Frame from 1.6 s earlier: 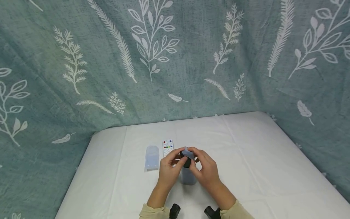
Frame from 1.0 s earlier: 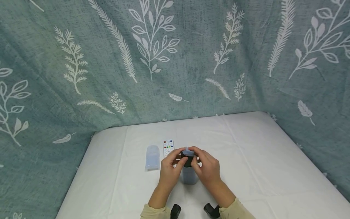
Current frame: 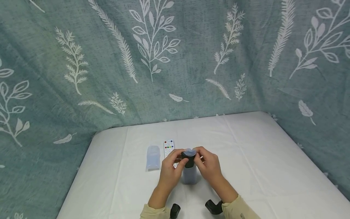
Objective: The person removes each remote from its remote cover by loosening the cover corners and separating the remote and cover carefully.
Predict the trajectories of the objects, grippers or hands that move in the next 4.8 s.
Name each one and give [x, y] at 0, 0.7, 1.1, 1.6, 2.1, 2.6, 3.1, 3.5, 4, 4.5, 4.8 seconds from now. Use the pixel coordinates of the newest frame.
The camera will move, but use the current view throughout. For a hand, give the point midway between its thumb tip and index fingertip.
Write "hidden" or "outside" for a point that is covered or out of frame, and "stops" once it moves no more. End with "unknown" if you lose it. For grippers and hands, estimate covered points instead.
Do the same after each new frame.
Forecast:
left hand: [192, 154] [192, 155] [192, 155] [192, 156] [191, 161] [191, 162] [189, 163] [187, 157] [187, 161] stops
right hand: [198, 151] [198, 151] [197, 150] [196, 152] [195, 156] [194, 156] [197, 157] stops

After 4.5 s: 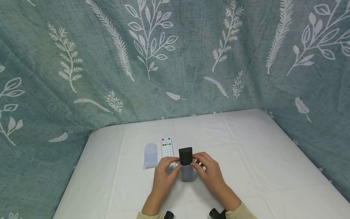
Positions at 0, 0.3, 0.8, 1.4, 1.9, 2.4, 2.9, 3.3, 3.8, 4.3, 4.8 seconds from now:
left hand: [185, 161] [184, 161] [183, 162] [182, 163] [182, 166] [183, 168] [184, 171] [183, 172] [184, 171] [184, 171] [191, 171]
right hand: [195, 158] [195, 158] [195, 160] [197, 161] [197, 163] [197, 165] stops

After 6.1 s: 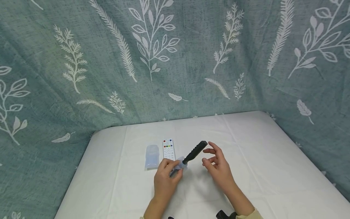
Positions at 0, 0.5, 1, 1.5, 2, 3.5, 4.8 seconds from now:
black remote control: [190, 157] [193, 159] [193, 165] [193, 165] [194, 164] [194, 166] [195, 168]
left hand: [184, 164] [183, 163] [186, 164] [187, 162] [187, 164] [183, 156] [181, 159]
right hand: [208, 149] [207, 149] [199, 161] [198, 162] [201, 161] [200, 163] [200, 166]

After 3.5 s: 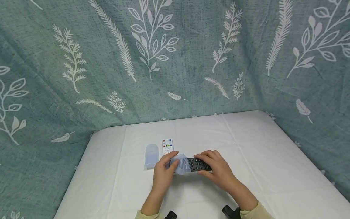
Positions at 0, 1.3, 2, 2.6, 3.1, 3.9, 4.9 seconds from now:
left hand: [183, 155] [180, 158] [179, 158] [178, 158] [177, 158] stops

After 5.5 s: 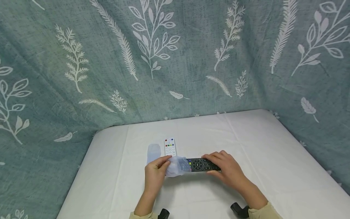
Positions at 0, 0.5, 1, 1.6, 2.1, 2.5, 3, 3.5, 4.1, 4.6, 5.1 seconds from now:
black remote control: [200, 165] [201, 164] [202, 164] [203, 165] [204, 166] [215, 161] [218, 157] [219, 155] [216, 157] [211, 159] [209, 158]
translucent silicone remote cover: [177, 167] [176, 166] [175, 166] [176, 167] [175, 167] [160, 162] [160, 160] [170, 161] [183, 157] [190, 154] [192, 157]
left hand: [175, 158] [174, 157] [174, 157] [174, 159] [173, 159] [162, 156] [158, 154] [167, 156] [180, 155] [189, 152] [192, 153]
right hand: [207, 162] [207, 162] [208, 162] [209, 163] [211, 164] [220, 160] [225, 156] [225, 156] [223, 158] [217, 160] [214, 159]

